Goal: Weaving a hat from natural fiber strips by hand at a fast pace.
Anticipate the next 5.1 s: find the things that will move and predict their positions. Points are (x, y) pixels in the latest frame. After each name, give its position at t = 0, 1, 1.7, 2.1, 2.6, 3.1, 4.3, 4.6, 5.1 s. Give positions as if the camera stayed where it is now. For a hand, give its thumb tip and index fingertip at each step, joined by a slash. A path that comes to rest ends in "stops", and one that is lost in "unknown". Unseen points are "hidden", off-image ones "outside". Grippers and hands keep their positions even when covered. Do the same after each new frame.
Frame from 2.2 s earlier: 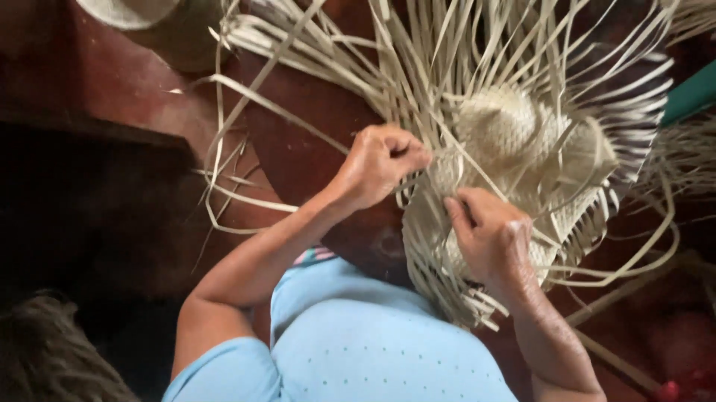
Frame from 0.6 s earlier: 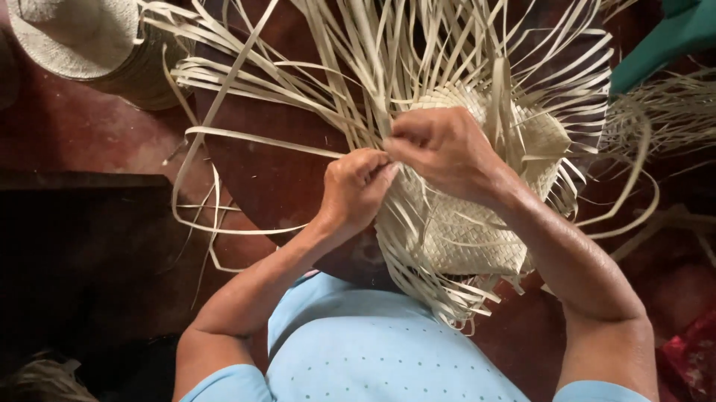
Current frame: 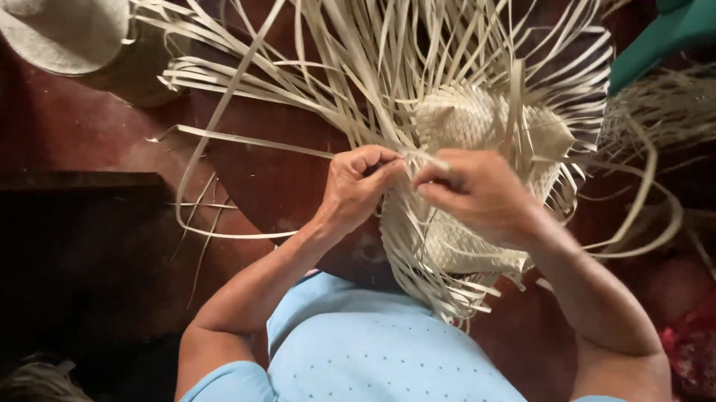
left hand: (403, 164)/(403, 170) (399, 165)/(392, 175) (402, 159)/(398, 171) (404, 158)/(391, 176) (402, 160)/(386, 177) (411, 163)/(397, 170) (408, 158)/(405, 162) (407, 154)/(403, 158) (416, 159)/(402, 168)
right hand: (424, 193)/(426, 192) (418, 154)/(429, 163) (429, 189)/(441, 196) (422, 186)/(435, 196) (427, 162)/(421, 167) (409, 145)/(422, 169) (422, 179)/(424, 179) (423, 186)/(424, 195) (456, 152)/(452, 151)

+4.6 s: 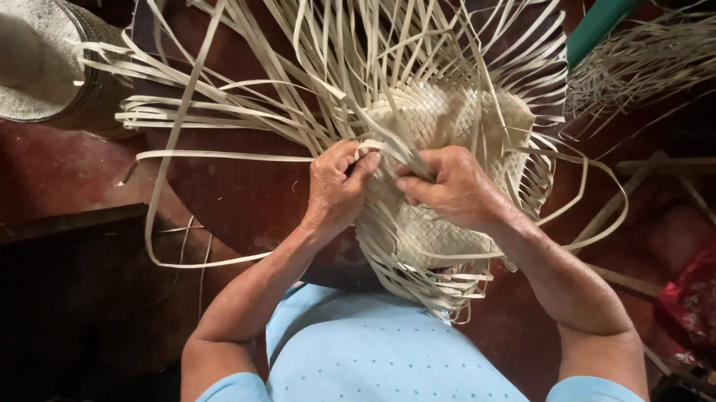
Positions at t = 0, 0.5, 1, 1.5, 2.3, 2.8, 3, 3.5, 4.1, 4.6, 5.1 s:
left hand: (378, 154)/(375, 159) (387, 158)/(375, 169) (387, 152)/(373, 168) (287, 41)/(289, 43) (381, 167)/(382, 160) (381, 159)/(374, 150) (386, 162)/(383, 141) (384, 154)/(391, 133) (381, 149)/(379, 142) (367, 163)/(367, 176) (379, 156)/(368, 172)
right hand: (397, 185)/(400, 194) (415, 153)/(412, 151) (393, 209)/(402, 168) (412, 221)/(413, 225) (419, 221)/(413, 225) (414, 223)/(406, 222) (410, 222)/(405, 221) (400, 229)/(399, 227) (395, 230)/(396, 222) (387, 176)/(380, 142) (389, 137)/(369, 144)

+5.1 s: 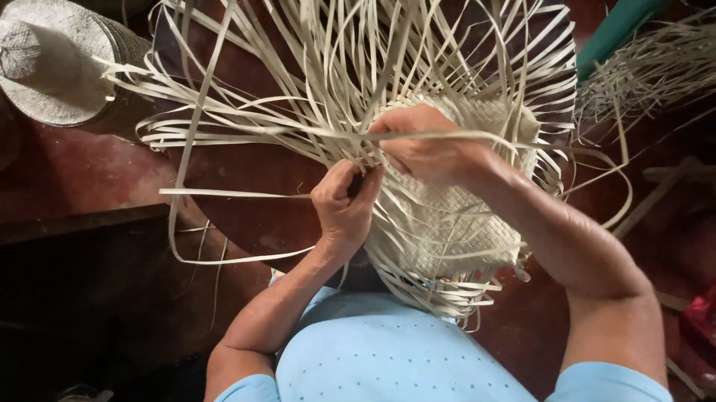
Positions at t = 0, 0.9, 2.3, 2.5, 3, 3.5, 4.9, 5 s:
left hand: (381, 163)/(371, 179) (382, 159)/(363, 159) (342, 159)/(334, 183) (381, 240)/(381, 235) (363, 168)/(354, 179) (364, 180)/(358, 191) (363, 173)/(363, 180) (366, 173)/(370, 175)
right hand: (391, 146)/(372, 152) (383, 152)/(377, 158) (349, 208)/(348, 186) (409, 179)/(413, 183) (389, 195)/(409, 212) (392, 192)/(397, 193) (369, 172)/(358, 175) (379, 188)/(372, 187)

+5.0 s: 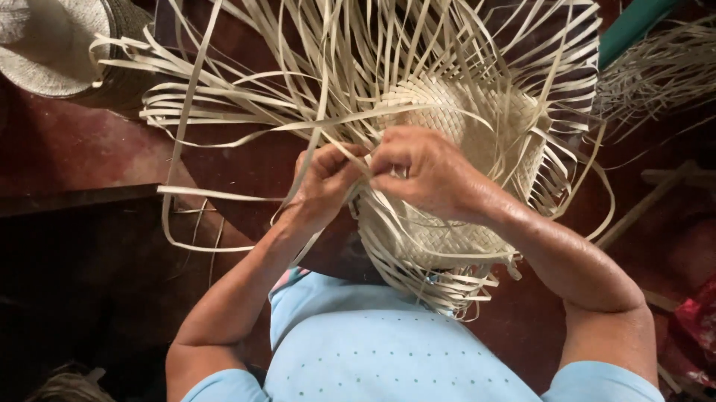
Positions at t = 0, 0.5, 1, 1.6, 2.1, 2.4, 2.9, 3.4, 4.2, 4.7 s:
left hand: (369, 163)/(372, 166) (369, 161)/(371, 167) (369, 159)/(370, 161) (370, 154)/(359, 173) (372, 154)/(369, 164) (374, 157)/(372, 161) (379, 151)/(370, 163) (370, 147)/(369, 165) (378, 145)/(371, 165) (381, 154)/(377, 157)
right hand: (381, 179)/(375, 178) (400, 190)/(409, 190) (393, 188)/(390, 191) (382, 154)/(380, 153) (384, 157)/(387, 158) (387, 198)/(424, 196) (401, 173)/(400, 184) (387, 154)/(383, 149) (386, 154)/(402, 167) (374, 201)/(366, 201)

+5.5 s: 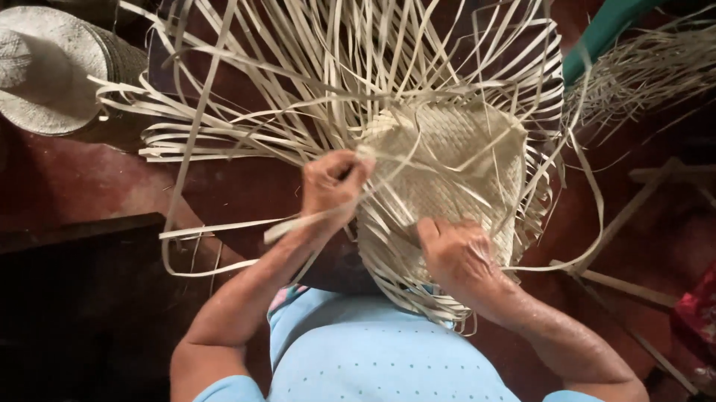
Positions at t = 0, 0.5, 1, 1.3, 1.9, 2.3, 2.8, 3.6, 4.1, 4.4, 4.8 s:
left hand: (371, 157)/(368, 166) (165, 15)/(158, 10) (255, 148)/(221, 105) (298, 208)/(296, 203) (274, 39)/(269, 56) (283, 204)/(297, 200) (373, 167)/(365, 176) (374, 158)/(368, 171) (379, 247)/(379, 246) (377, 170)/(373, 148) (364, 175)/(358, 171)
right hand: (419, 242)/(424, 240) (424, 231)/(426, 241) (412, 174)/(412, 139) (399, 142)/(420, 117) (509, 92)/(489, 91) (461, 141)/(456, 144) (387, 188)/(377, 173) (341, 184)/(341, 181) (405, 155)/(407, 132) (391, 159)/(391, 161) (388, 175)/(386, 150)

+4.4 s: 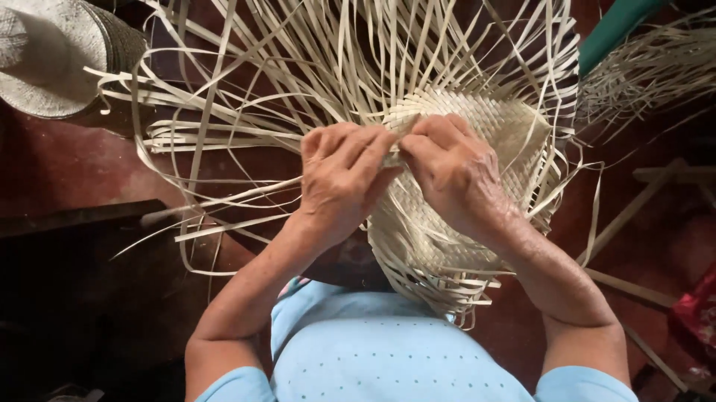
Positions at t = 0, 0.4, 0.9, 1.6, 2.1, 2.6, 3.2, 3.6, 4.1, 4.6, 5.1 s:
left hand: (393, 159)/(391, 136) (381, 164)/(375, 158) (220, 122)/(179, 131) (373, 161)/(372, 163) (374, 168)/(370, 174) (370, 172)/(377, 169) (374, 166)/(374, 176) (379, 160)/(381, 163) (382, 160)/(383, 157) (381, 159)/(382, 157) (382, 164)/(378, 171)
right hand: (406, 148)/(405, 151) (404, 164)/(404, 138) (613, 75)/(707, 28) (386, 170)/(394, 188) (384, 161)/(375, 155) (376, 140)/(362, 147) (384, 177)/(384, 181) (398, 190)/(419, 200) (397, 182)/(407, 185) (402, 174)/(391, 171) (391, 142)/(380, 135)

